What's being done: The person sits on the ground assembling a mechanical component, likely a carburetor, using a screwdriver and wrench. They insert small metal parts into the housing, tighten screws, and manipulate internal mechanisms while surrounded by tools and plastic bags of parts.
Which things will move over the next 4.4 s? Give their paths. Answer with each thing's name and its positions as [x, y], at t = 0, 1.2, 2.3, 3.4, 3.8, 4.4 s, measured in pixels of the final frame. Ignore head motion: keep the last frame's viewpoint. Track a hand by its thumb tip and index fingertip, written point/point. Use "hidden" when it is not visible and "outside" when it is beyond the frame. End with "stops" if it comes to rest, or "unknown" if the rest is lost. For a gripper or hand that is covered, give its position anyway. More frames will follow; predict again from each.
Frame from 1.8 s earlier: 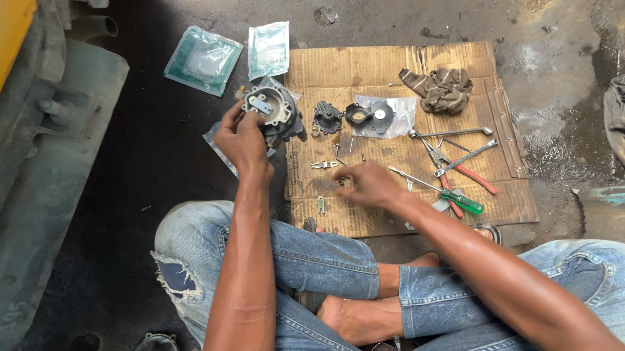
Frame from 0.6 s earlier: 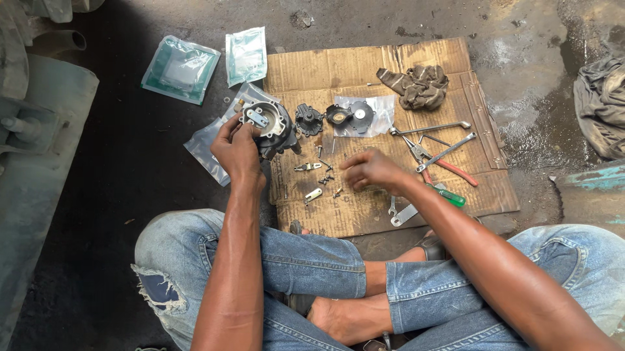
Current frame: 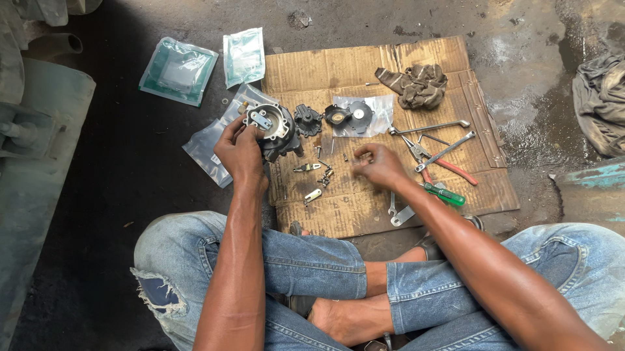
round carburetor housing: [271, 129] [334, 148] [373, 181] [378, 191] stops
left hand: [257, 133]/[250, 116] [318, 144]/[314, 126] [357, 175]/[358, 159] [363, 170]/[361, 158] [343, 159]/[350, 151] [358, 162]/[354, 155]
right hand: [351, 170]/[353, 156] [378, 171]/[372, 169] [412, 159]/[405, 156] [375, 169]/[363, 159] [376, 154]/[365, 154] [371, 157]/[367, 151]

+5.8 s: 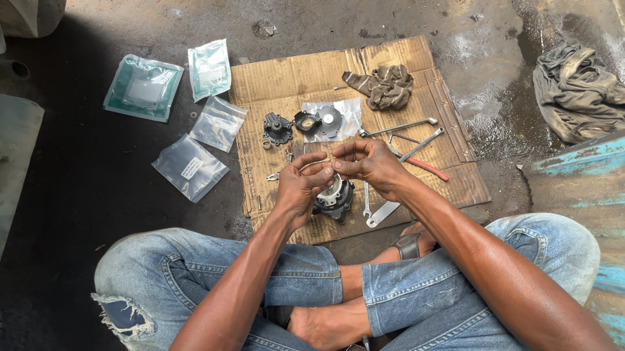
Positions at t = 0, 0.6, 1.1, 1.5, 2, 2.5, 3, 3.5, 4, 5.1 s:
round carburetor housing: [333, 197] [333, 197] [348, 194] [353, 193] [361, 194] stops
small screw with washer: [331, 162] [337, 166] [358, 162] [369, 160] hidden hidden hidden hidden hidden hidden
left hand: [330, 170]/[325, 157] [328, 165]/[326, 164] [341, 188]/[325, 172] [346, 194]/[335, 170] [348, 192]/[348, 170] stops
right hand: [339, 164]/[337, 156] [341, 174]/[340, 166] [363, 166]/[356, 159] [374, 165]/[368, 159] [369, 170]/[366, 165] [361, 181]/[358, 174] [364, 181]/[361, 175] stops

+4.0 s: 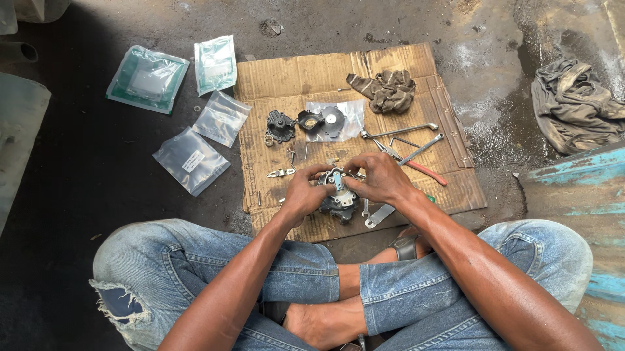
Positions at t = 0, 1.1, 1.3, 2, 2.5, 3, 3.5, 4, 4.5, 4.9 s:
round carburetor housing: [339, 194] [342, 194] [342, 194] [340, 194] [345, 203] [357, 206] [359, 212] [348, 226] stops
small screw with washer: hidden hidden hidden hidden hidden [381, 170] [376, 175] [362, 196] [343, 186] [339, 184]
left hand: [332, 191]/[332, 170] [334, 189]/[335, 168] [334, 189]/[334, 168] [333, 189]/[334, 168] [336, 196]/[336, 174] [348, 195]/[340, 176] [346, 188]/[333, 172] [359, 201]/[357, 192] [343, 182]/[342, 182] [340, 184]/[340, 181]
right hand: [347, 180]/[348, 171] [349, 180]/[349, 169] [350, 179]/[349, 171] [349, 180]/[344, 174] [348, 186]/[346, 175] [383, 171]/[375, 148] [383, 172]/[373, 150] [369, 200]/[353, 169] [362, 193]/[351, 166] [359, 187]/[350, 171]

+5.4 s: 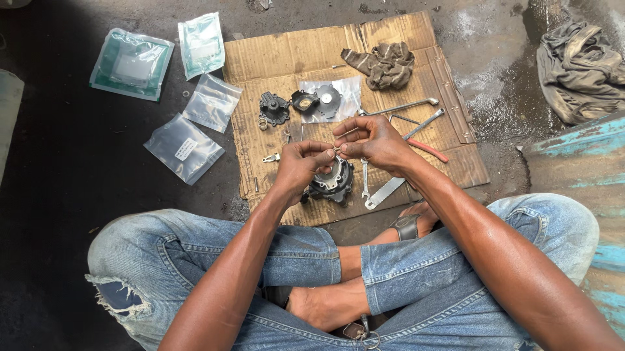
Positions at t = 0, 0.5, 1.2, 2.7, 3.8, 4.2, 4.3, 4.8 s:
round carburetor housing: [331, 180] [331, 180] [331, 180] [328, 158] [311, 147] stops
small screw with washer: [336, 149] [334, 150] [335, 150] [332, 139] [316, 143] hidden hidden hidden
left hand: [333, 154]/[332, 151] [331, 158]/[333, 152] [331, 149]/[332, 146] [332, 179]/[321, 143] [328, 184]/[313, 130] [330, 187]/[316, 131] stops
right hand: [342, 151]/[337, 136] [337, 155]/[335, 141] [338, 148]/[336, 144] [339, 143]/[338, 136] [321, 149]/[320, 140] stops

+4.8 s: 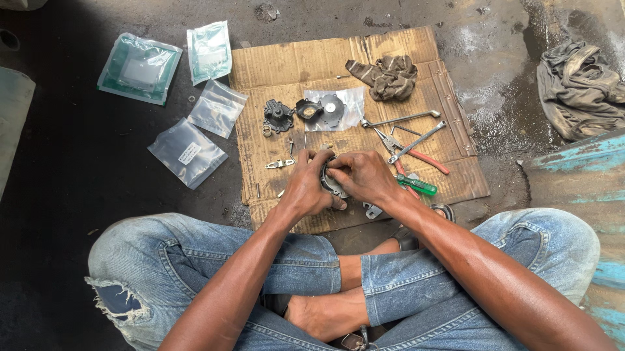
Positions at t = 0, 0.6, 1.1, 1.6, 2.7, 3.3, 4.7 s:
green-handled screwdriver: [402, 179] [402, 179] [402, 179] [402, 179] [402, 179] [401, 181] [383, 113]
red-handled pliers: [402, 152] [402, 152] [402, 152] [402, 152] [402, 152] [393, 151] [388, 166]
left hand: [344, 210]/[329, 154] [344, 207]/[330, 151] [343, 206]/[329, 149] [344, 206]/[331, 149] [348, 201]/[336, 159] [326, 182]/[331, 164] [323, 180]/[330, 158]
right hand: [332, 173]/[333, 165] [333, 170]/[331, 161] [334, 168]/[332, 159] [332, 169]/[337, 160] [342, 168]/[348, 165] [398, 179]/[405, 169] [388, 96]/[411, 68]

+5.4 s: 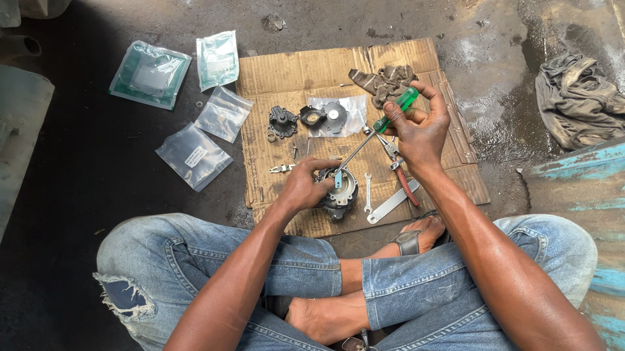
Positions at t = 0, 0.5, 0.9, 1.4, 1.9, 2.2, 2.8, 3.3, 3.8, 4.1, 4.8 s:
green-handled screwdriver: [383, 124] [382, 125] [382, 125] [367, 122] [351, 119] [345, 115] [343, 112] [341, 111] [357, 109] [360, 114] [360, 118]
right hand: [389, 107]/[411, 84] [386, 107]/[410, 83] [385, 108]/[409, 84] [379, 99]/[387, 82] [349, 113]/[365, 90] [345, 111]/[358, 89] [337, 117]/[360, 100] [348, 109]/[359, 102] [344, 112]/[362, 102] [342, 119]/[361, 103] [342, 107]/[360, 103]

